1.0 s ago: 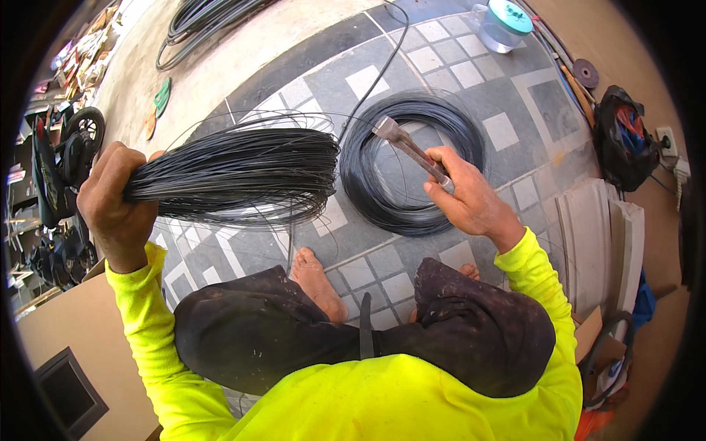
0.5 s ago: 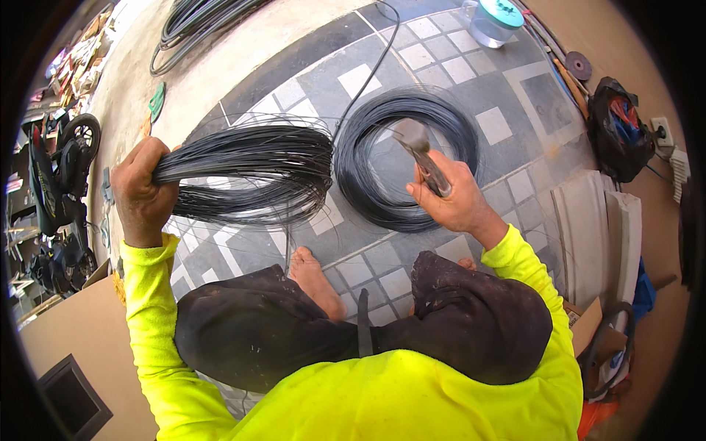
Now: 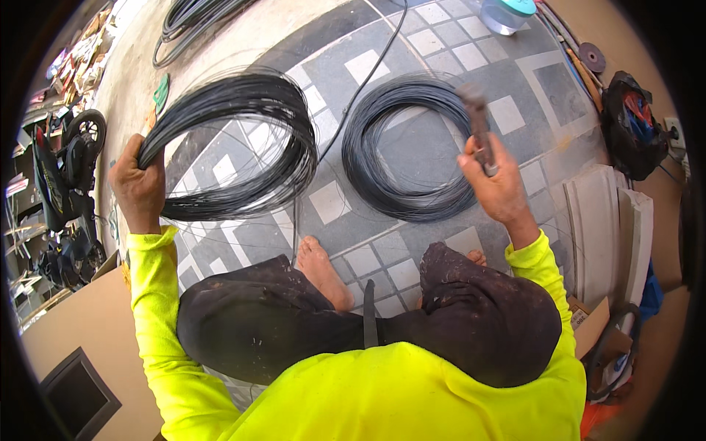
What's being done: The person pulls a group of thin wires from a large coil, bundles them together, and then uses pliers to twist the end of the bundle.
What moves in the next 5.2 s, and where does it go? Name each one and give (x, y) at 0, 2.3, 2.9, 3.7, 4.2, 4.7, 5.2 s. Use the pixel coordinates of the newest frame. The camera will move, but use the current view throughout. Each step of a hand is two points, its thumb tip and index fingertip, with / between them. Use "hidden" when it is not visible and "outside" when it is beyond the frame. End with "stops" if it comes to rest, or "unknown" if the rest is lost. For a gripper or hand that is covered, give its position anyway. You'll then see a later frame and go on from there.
bundle of thin black wire loops: (229, 146) hidden hidden hidden (61, 156) (86, 152) (152, 124)
rusty pincer pliers: (479, 130) (347, 191) (406, 157) (425, 178) stops
right hand: (470, 164)/(471, 152) (376, 193)/(351, 159) (425, 168)/(415, 138) (361, 224)/(355, 242) (590, 146)/(576, 145) (550, 81)/outside (128, 45)/(153, 10)

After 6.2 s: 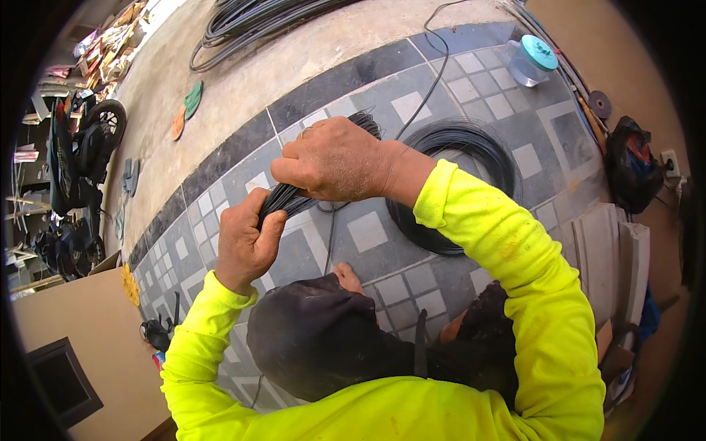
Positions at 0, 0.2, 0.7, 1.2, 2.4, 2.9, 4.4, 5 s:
bundle of thin black wire loops: (314, 171) (322, 193) (318, 198) (321, 193) (237, 159) (205, 138) (239, 145) (246, 136)
rusty pincer pliers: (459, 212) (459, 212) (459, 212) (459, 212) (459, 212) (459, 212) (452, 184) (400, 163)
left hand: (281, 212)/(276, 211) (291, 226)/(286, 223) (274, 220)/(280, 225) (244, 256)/(252, 255) (147, 214)/(163, 197) (95, 243)/(115, 239) (176, 158)/(183, 159) (183, 146)/(188, 147)
right hand: (296, 183)/(296, 171) (321, 200)/(317, 186) (333, 193)/(315, 134) (400, 89)/(378, 100) (367, 182)/(370, 180) (374, 147)/(368, 155) (467, 176)/(460, 173) (447, 168)/(419, 157)

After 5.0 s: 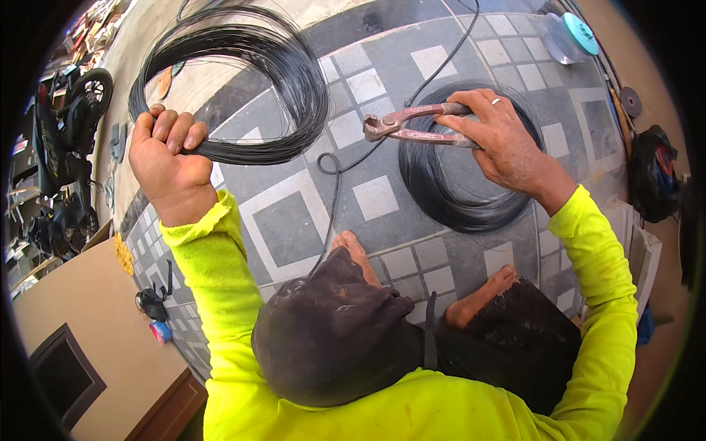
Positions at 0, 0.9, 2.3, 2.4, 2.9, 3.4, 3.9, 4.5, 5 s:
bundle of thin black wire loops: (229, 88) (217, 97) (211, 116) (212, 115) (192, 122) (139, 136) (135, 146) (210, 144) (306, 118)
rusty pincer pliers: (419, 125) (365, 135) (363, 147) (368, 134) (395, 167) (367, 217) (426, 234) stops
left hand: (150, 109)/(155, 110) (138, 118)/(146, 114) (170, 137)/(175, 140) (171, 136)/(176, 138) (150, 152)/(154, 157) (87, 169)/(94, 168) (57, 174)/(65, 175) (181, 145)/(184, 143) (249, 99)/(252, 102)
right hand: (478, 138)/(447, 121) (407, 140)/(388, 126) (401, 182)/(391, 164) (402, 176)/(394, 159) (435, 180)/(433, 167) (381, 225)/(367, 209) (316, 224)/(310, 220) (334, 117)/(328, 111) (376, 189)/(369, 184)

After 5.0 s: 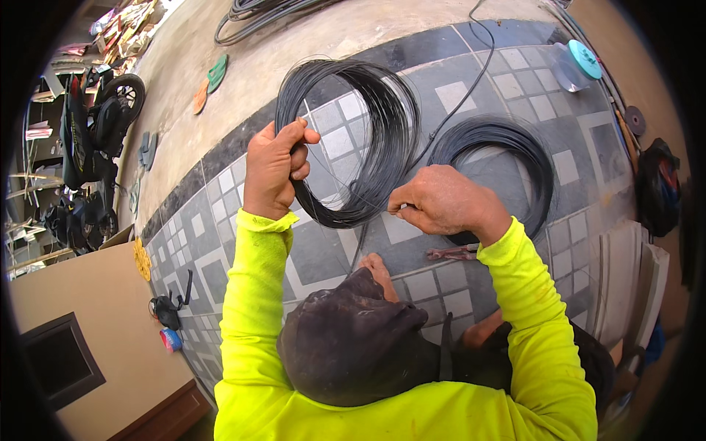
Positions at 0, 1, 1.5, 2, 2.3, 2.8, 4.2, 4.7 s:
bundle of thin black wire loops: (347, 143) (375, 153) (371, 158) (365, 125) (378, 109) (391, 133) (394, 155) (393, 157)
left hand: (299, 122)/(300, 124) (347, 159)/(347, 162) (349, 165)/(351, 168) (326, 143)/(327, 146) (336, 143)/(334, 143) (351, 170)/(349, 124) (394, 164)/(392, 171) (404, 158)/(400, 168)
right hand: (405, 210)/(399, 206) (374, 169)/(367, 145) (369, 175)/(373, 144) (397, 148)/(387, 145) (369, 127)/(352, 125) (356, 135)/(350, 152) (424, 186)/(429, 179) (455, 199)/(458, 188)

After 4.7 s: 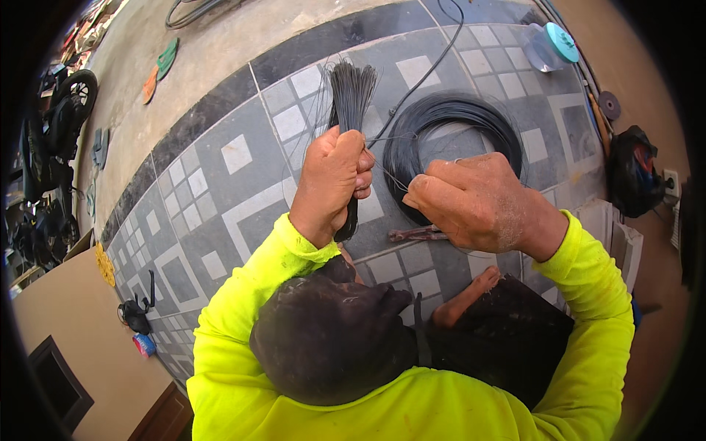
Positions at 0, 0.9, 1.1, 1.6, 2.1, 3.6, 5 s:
left hand: (360, 138)/(356, 150) (360, 135)/(361, 146) (360, 134)/(362, 147) (357, 134)/(367, 146) (352, 134)/(369, 148) (359, 143)/(372, 131) (343, 142)/(358, 131)
right hand: (421, 183)/(423, 172) (383, 171)/(391, 170) (383, 123)/(387, 126) (386, 111)/(393, 126) (378, 113)/(389, 133) (389, 123)/(394, 114) (413, 114)/(428, 134)

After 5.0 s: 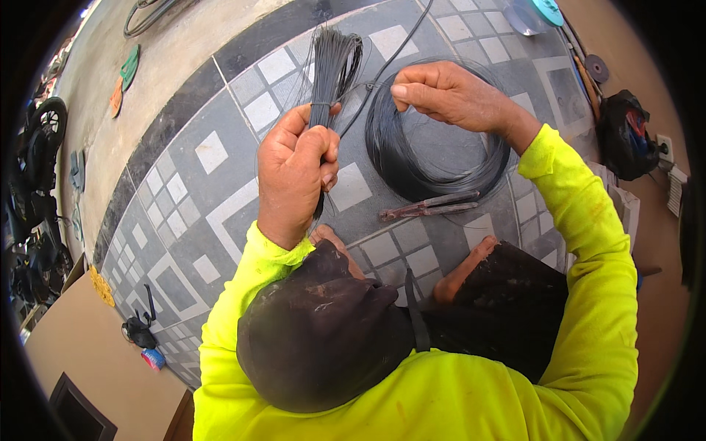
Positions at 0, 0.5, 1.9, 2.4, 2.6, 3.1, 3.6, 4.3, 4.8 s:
bundle of thin black wire loops: (327, 110) (317, 118) (322, 123) (318, 127) (326, 127) (318, 122) (304, 128) (307, 131) (340, 127)
rusty pincer pliers: (428, 206) (428, 206) (428, 206) (428, 206) (420, 209) (428, 226) (424, 299) (461, 109) (507, 14)
left hand: (319, 127)/(335, 112) (305, 114)/(320, 103) (322, 107)/(328, 108) (318, 104)/(326, 103) (327, 102)/(334, 101) (321, 96)/(331, 103) (318, 95)/(322, 108) (323, 94)/(324, 108) (374, 139)/(367, 138)
right hand: (395, 87)/(412, 108) (535, 100)/(528, 93) (452, 131)/(441, 125) (464, 188)/(451, 171) (441, 221)/(426, 212) (439, 229)/(430, 221) (467, 277)/(460, 276) (453, 140)/(453, 107) (472, 30)/(484, 4)

